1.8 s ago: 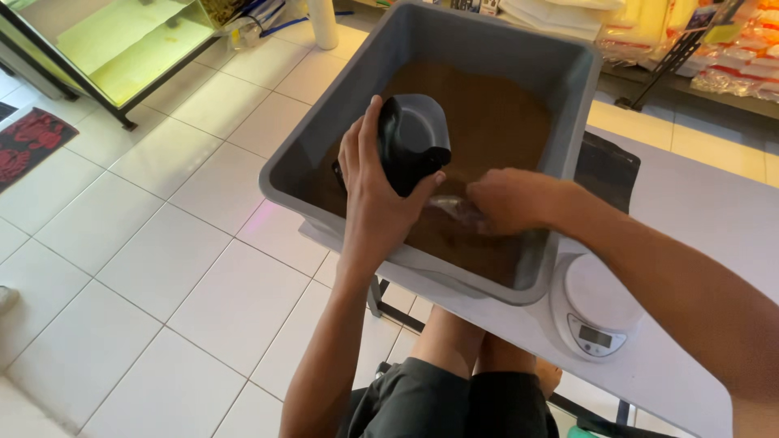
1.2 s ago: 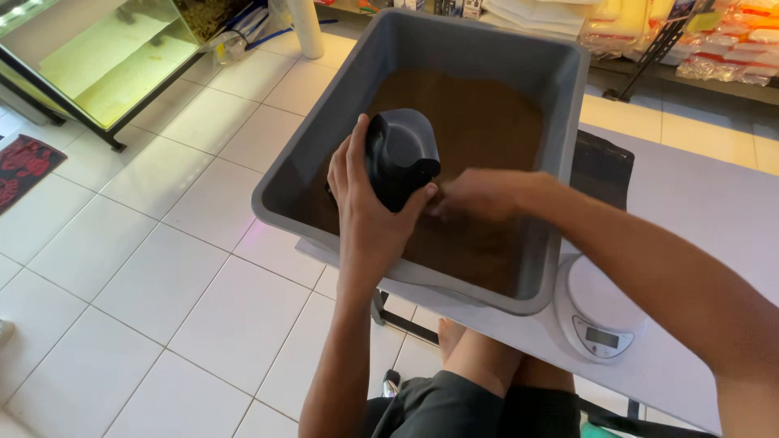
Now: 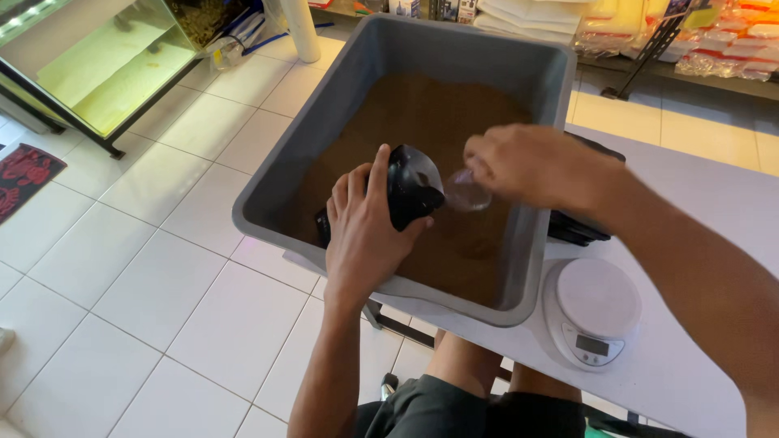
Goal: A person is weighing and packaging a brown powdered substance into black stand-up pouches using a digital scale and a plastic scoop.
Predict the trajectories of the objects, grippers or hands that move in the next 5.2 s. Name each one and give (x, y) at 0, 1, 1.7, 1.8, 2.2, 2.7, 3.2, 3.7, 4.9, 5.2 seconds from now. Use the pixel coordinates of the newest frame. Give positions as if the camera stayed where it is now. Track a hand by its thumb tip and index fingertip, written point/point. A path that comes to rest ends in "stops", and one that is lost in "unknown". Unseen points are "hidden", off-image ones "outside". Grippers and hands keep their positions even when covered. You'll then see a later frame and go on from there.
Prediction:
clear plastic bottle scoop with blue cap: (467, 189) (447, 137) (454, 208) (468, 185) (464, 126) (433, 223) (482, 136) (460, 99) (441, 107) (446, 193)
right hand: (471, 169)/(477, 171) (476, 133)/(461, 115) (457, 191)/(466, 209) (474, 150)/(490, 177) (503, 88)/(480, 97) (435, 236)/(439, 236) (513, 95)/(505, 121) (499, 74)/(482, 71) (482, 97)/(461, 81) (446, 187)/(449, 190)

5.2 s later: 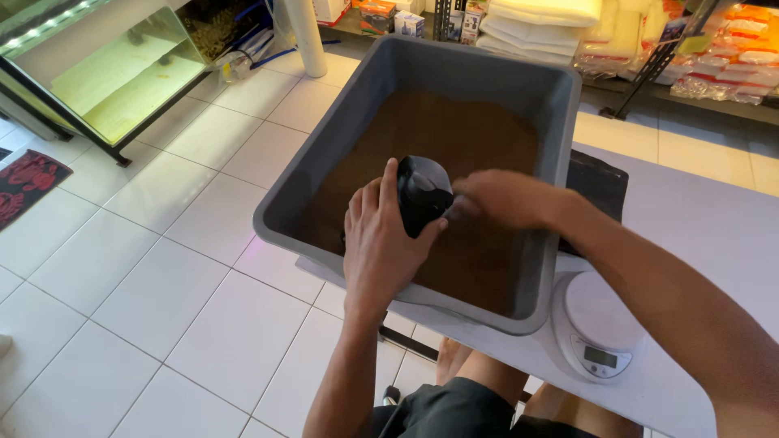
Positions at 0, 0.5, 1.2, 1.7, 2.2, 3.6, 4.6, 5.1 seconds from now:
clear plastic bottle scoop with blue cap: (459, 207) (482, 168) (477, 201) (486, 187) (466, 131) (463, 162) (456, 143) (443, 241)
right hand: (459, 201)/(461, 204) (504, 135)/(501, 153) (480, 186)/(488, 191) (507, 151)/(499, 176) (503, 109)/(485, 105) (477, 150)/(473, 148) (497, 128)/(475, 116) (449, 243)/(459, 253)

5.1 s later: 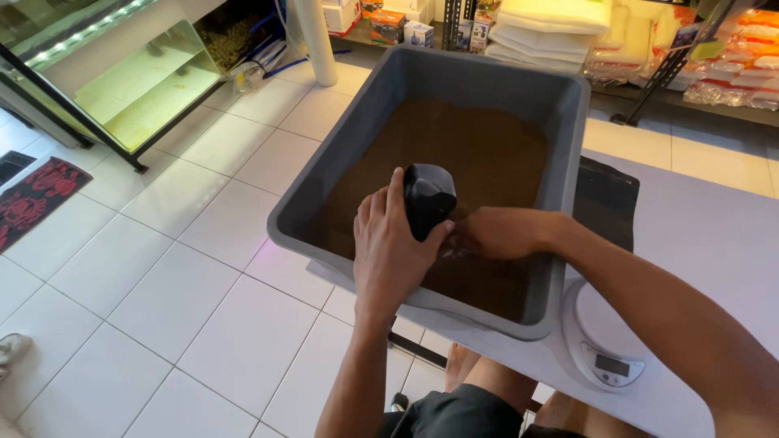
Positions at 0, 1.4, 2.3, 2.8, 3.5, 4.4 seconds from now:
clear plastic bottle scoop with blue cap: (453, 247) (467, 250) (486, 134) (482, 224) (476, 131) (507, 164)
right hand: (458, 249)/(469, 260) (460, 239)/(480, 253) (516, 118)/(504, 111) (481, 197)/(492, 228) (513, 109)/(492, 104) (535, 121)/(529, 150)

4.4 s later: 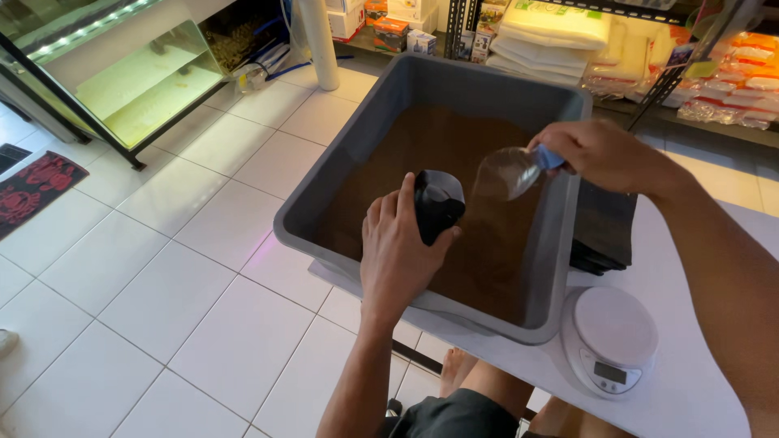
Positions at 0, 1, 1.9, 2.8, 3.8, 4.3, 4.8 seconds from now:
black stand-up pouch: (436, 208) (436, 207) (436, 207) (436, 207) (432, 204) (689, 210) outside
clear plastic bottle scoop with blue cap: (512, 172) (475, 247) (494, 137) (506, 146) (488, 227) (479, 265) (479, 265)
left hand: (457, 231)/(407, 177) (458, 231)/(407, 177) (456, 229)/(410, 175) (455, 228)/(409, 174) (469, 213)/(409, 154) (713, 246)/(679, 162) outside
right hand: (542, 131)/(534, 159) (468, 248)/(487, 248) (522, 128)/(513, 119) (553, 115)/(529, 127) (449, 236)/(453, 224) (725, 249)/(730, 241) outside

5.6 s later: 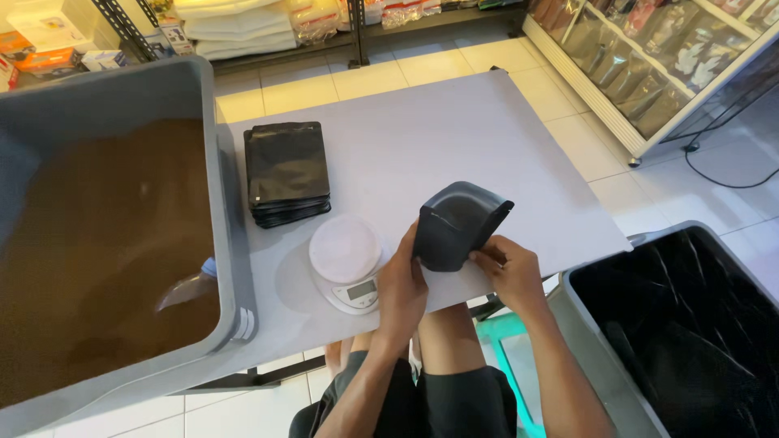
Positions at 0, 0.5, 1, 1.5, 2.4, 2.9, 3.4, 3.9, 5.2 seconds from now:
black stand-up pouch: (455, 226) (462, 228) (465, 225) (451, 209) (344, 219) (343, 218) (343, 218) (343, 218) (353, 208)
left hand: (415, 257)/(417, 215) (423, 261)/(426, 217) (422, 255)/(423, 216) (405, 239)/(409, 214) (307, 255)/(292, 229) (283, 268)/(278, 244) (285, 266)/(286, 245) (283, 267)/(286, 247) (317, 242)/(307, 218)
right hand: (473, 254)/(471, 249) (472, 260)/(470, 254) (476, 252)/(476, 246) (462, 235)/(460, 227) (371, 241)/(368, 230) (388, 230)/(392, 215) (388, 235)/(391, 218) (388, 235)/(391, 221) (378, 228)/(377, 226)

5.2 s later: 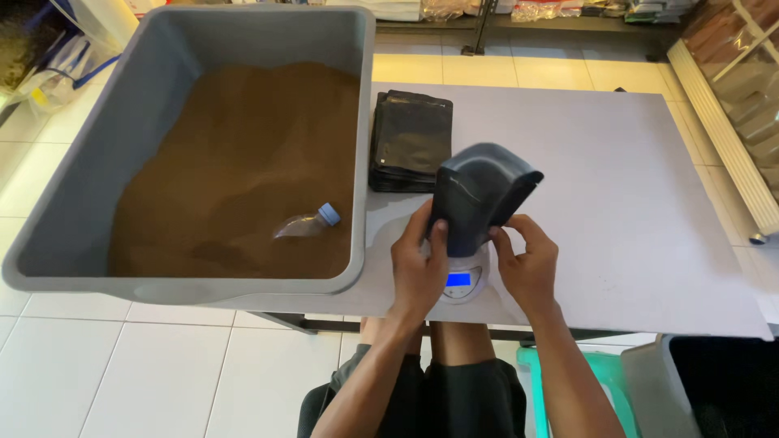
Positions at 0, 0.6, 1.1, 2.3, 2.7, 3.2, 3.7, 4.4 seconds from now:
black stand-up pouch: (480, 198) (297, 117) (151, 163) (178, 168) (203, 166) (240, 177) (226, 170) (230, 171)
clear plastic bottle scoop with blue cap: (306, 223) (306, 223) (315, 219) hidden (324, 172) (289, 95) (324, 149) (320, 97)
left hand: (441, 222)/(437, 196) (371, 188)/(180, 124) (204, 195)/(64, 130) (220, 211)/(99, 143) (243, 214)/(130, 142) (250, 216)/(181, 150) (237, 212)/(157, 149) (239, 212)/(161, 152)
right hand: (495, 226)/(495, 223) (371, 179)/(365, 191) (325, 236)/(308, 214) (258, 237)/(277, 238) (283, 130)/(296, 146) (260, 39)/(253, 46) (290, 147)/(296, 131) (309, 54)/(306, 67)

